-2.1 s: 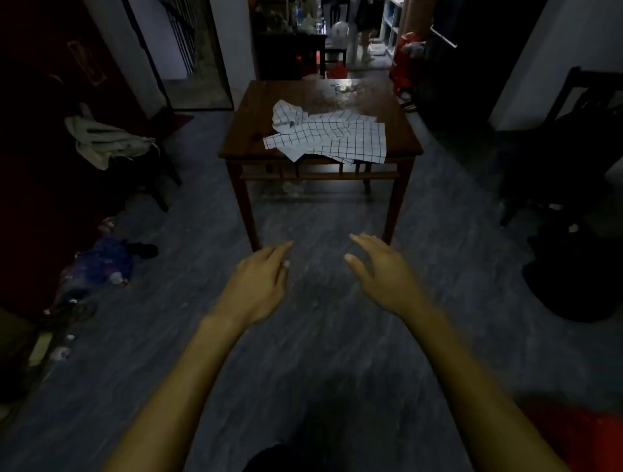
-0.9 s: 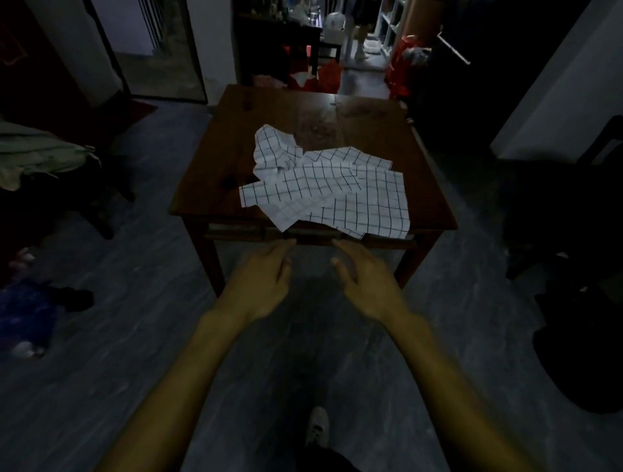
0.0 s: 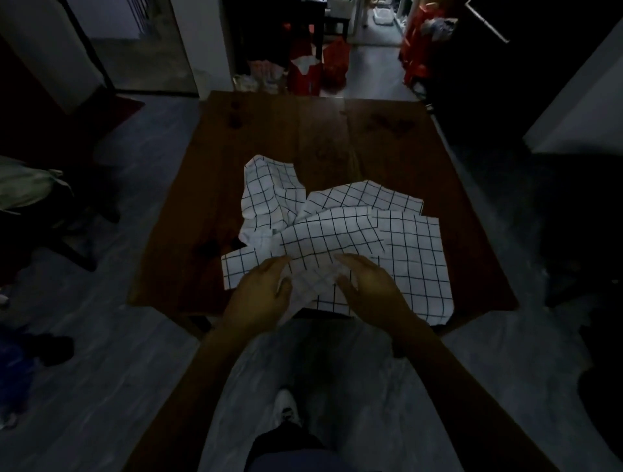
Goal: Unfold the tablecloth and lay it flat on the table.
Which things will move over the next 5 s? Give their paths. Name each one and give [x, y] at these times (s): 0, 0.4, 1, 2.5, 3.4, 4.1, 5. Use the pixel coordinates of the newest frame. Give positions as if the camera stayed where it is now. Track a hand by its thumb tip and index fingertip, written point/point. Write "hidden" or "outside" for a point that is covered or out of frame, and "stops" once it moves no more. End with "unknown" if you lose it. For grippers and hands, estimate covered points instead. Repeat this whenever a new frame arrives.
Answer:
white checked cloth: [271, 197] [271, 197] [271, 197] [317, 113] [344, 146] [375, 64] [379, 209]
left hand: [289, 275]/[290, 251] [284, 230]/[281, 217] [291, 226]/[285, 187] [291, 9]/[292, 12] [349, 63]/[357, 49] outside [314, 237]/[334, 227]
right hand: [335, 275]/[336, 257] [318, 234]/[320, 219] [301, 198]/[299, 190] [334, 38]/[333, 40] [365, 72]/[369, 15] outside [422, 260]/[410, 241]

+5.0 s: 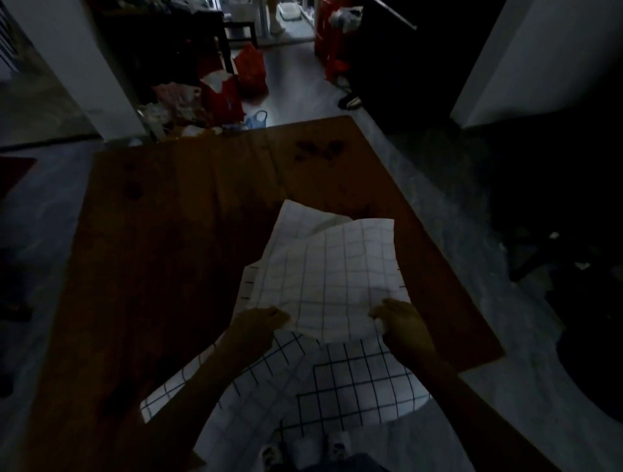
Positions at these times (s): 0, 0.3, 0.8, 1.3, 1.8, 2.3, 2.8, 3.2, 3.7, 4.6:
white checked cloth: [329, 272] [329, 293] [339, 283] [339, 266] [327, 264] [334, 263] [329, 262] [331, 264] [339, 266] [338, 284]
left hand: [256, 347]/[279, 327] [272, 348]/[283, 337] [288, 270]/[285, 271] [299, 228]/[290, 213] [270, 283]/[263, 294] [281, 251]/[287, 248] [271, 268]/[265, 258] [305, 305]/[313, 274] [307, 297]/[314, 270] [331, 298]/[327, 278]
right hand: [393, 341]/[373, 322] [377, 359]/[381, 357] [392, 303]/[393, 307] [380, 250]/[384, 237] [326, 286]/[326, 271] [311, 304]/[321, 268] [331, 300]/[333, 274] [331, 303]/[333, 274] [345, 300]/[343, 271] [336, 301]/[340, 284]

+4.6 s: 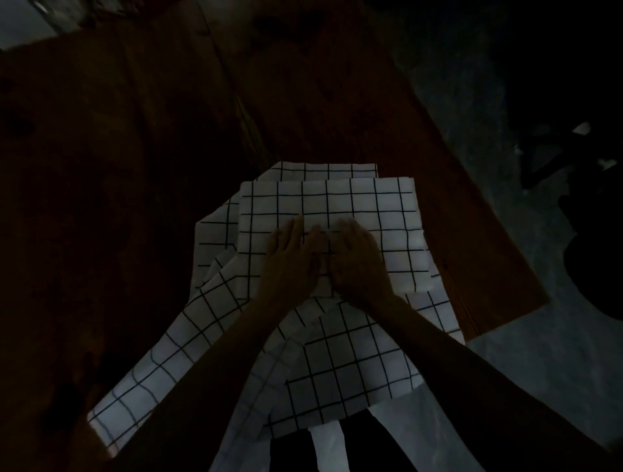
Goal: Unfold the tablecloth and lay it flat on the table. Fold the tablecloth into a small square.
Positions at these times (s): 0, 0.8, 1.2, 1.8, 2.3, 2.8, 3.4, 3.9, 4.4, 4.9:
white checked cloth: [328, 234] [327, 237] [327, 237] [331, 237] [328, 215] [322, 194] [257, 137] [251, 122] [279, 133] [253, 180]
left hand: [319, 255]/[313, 226] [291, 261]/[277, 228] [297, 266]/[285, 228] [310, 283]/[313, 276] [289, 193]/[297, 185] [292, 53]/[290, 65] [199, 42]/[217, 38] [162, 93]/[183, 92] [171, 154]/[186, 149] [252, 88]/[255, 24]
right hand: [327, 258]/[331, 232] [333, 263]/[336, 233] [373, 268]/[380, 233] [343, 298]/[345, 273] [353, 225]/[365, 240] [333, 95]/[331, 112] outside outside outside outside

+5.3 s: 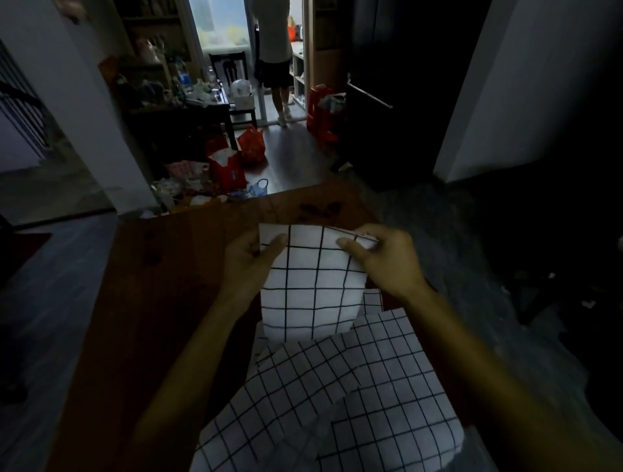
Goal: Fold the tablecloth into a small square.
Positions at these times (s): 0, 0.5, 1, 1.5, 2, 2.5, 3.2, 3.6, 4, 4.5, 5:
white checked cloth: [311, 280] [319, 260] [320, 265] [320, 267] [314, 275] [313, 281] [329, 273] [340, 268] [347, 280] [340, 283] [365, 262]
left hand: [283, 238]/[282, 231] [279, 232]/[277, 215] [278, 233]/[284, 228] [267, 234]/[271, 220] [300, 232]/[308, 223] [291, 237]/[297, 231] [284, 247]/[285, 242] [265, 248]/[270, 258] [337, 220]/[336, 214] [317, 249]/[323, 248] [301, 242]/[295, 233]
right hand: [341, 242]/[345, 245] [350, 220]/[363, 236] [360, 219]/[365, 233] [362, 225]/[353, 220] [312, 229]/[305, 225] [304, 224]/[299, 223] [341, 203]/[337, 204] [370, 196]/[364, 196] [341, 220]/[331, 221] [348, 217]/[343, 212] [372, 200]/[365, 196]

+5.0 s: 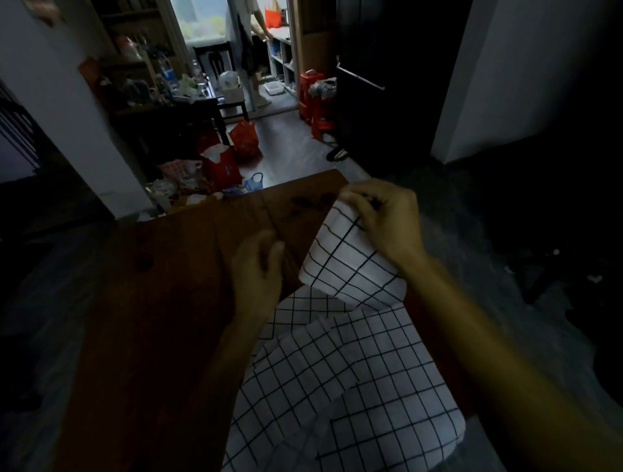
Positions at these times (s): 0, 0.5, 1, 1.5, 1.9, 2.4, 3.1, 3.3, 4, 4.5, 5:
white checked cloth: [349, 261] [333, 274] [325, 264] [315, 267] [331, 249] [313, 255] [322, 279] [318, 277] [301, 275] [270, 264] [284, 282]
left hand: [281, 243]/[275, 233] [320, 253]/[318, 242] [311, 234]/[323, 228] [303, 222]/[308, 214] [305, 227]/[301, 221] [288, 231]/[283, 217] [313, 228]/[315, 221] [302, 226]/[307, 223] [252, 211]/[259, 216] [237, 204]/[240, 208] [268, 222]/[273, 226]
right hand: [351, 195]/[345, 190] [343, 205]/[336, 198] [336, 218]/[330, 206] [332, 241]/[332, 251] [345, 212]/[339, 216] [341, 220]/[331, 217] [312, 233]/[304, 234] [304, 237]/[307, 244] [318, 244]/[319, 252] [354, 248]/[354, 263] [287, 239]/[284, 241]

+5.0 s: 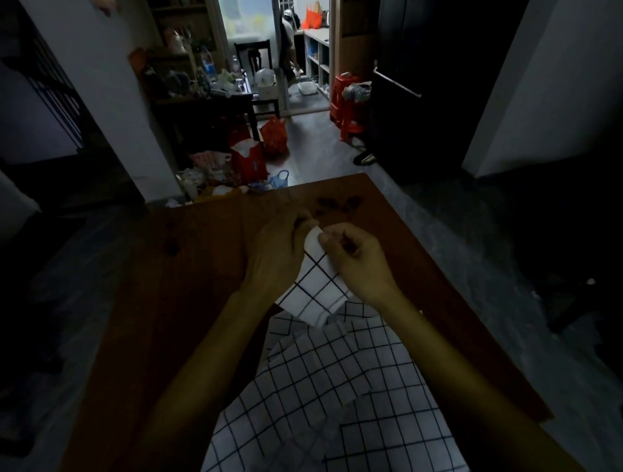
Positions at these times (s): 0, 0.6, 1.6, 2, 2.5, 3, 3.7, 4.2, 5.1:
white checked cloth: [314, 280] [291, 280] [201, 327] [165, 413] outside hidden outside outside outside
left hand: [305, 219]/[308, 224] [271, 210]/[264, 218] [164, 324]/[161, 309] [110, 420]/[117, 414] outside unknown
right hand: [322, 237]/[317, 239] [319, 258]/[316, 265] [215, 302]/[207, 299] [181, 371]/[170, 373] outside unknown

